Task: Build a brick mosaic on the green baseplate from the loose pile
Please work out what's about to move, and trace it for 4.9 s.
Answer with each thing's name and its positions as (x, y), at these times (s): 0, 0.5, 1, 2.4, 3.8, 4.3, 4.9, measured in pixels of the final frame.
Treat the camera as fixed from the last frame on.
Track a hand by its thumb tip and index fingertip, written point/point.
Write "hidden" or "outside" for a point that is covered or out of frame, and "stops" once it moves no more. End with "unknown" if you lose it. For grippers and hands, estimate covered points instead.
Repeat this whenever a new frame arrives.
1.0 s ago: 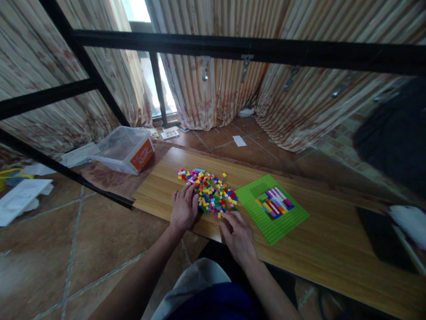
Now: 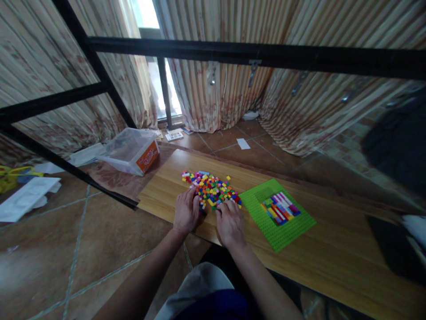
right hand: (218, 211)/(215, 211) (219, 193)/(215, 190) (218, 199)/(212, 198) (291, 214)/(289, 211) (220, 183)/(212, 181) (220, 186)/(210, 187) (212, 182)/(210, 184)

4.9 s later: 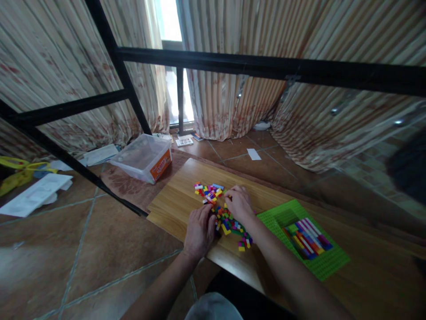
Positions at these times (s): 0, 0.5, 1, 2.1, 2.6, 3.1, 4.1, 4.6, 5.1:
right hand: (227, 197)/(225, 199) (230, 193)/(227, 190) (228, 196)/(227, 195) (255, 217)/(251, 211) (243, 210)/(239, 205) (235, 206)/(230, 202) (236, 203)/(234, 202) (232, 204)/(230, 204) (232, 205)/(231, 203)

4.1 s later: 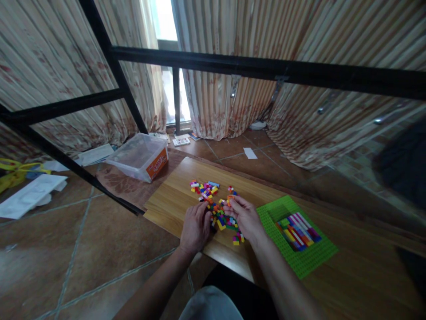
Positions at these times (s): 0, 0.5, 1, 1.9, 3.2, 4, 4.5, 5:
small orange brick: (229, 202) (227, 199) (228, 200) (210, 214) (260, 223) (312, 230) (313, 232) (310, 228)
left hand: (210, 214)/(210, 204) (209, 213)/(210, 204) (210, 213)/(209, 203) (211, 218)/(213, 214) (210, 219)/(208, 208) stops
right hand: (230, 199)/(228, 199) (227, 200)/(225, 201) (226, 202)/(226, 200) (213, 220)/(204, 206) (263, 226)/(258, 220) (314, 232)/(307, 227) (316, 234)/(314, 230) (318, 226)/(310, 224)

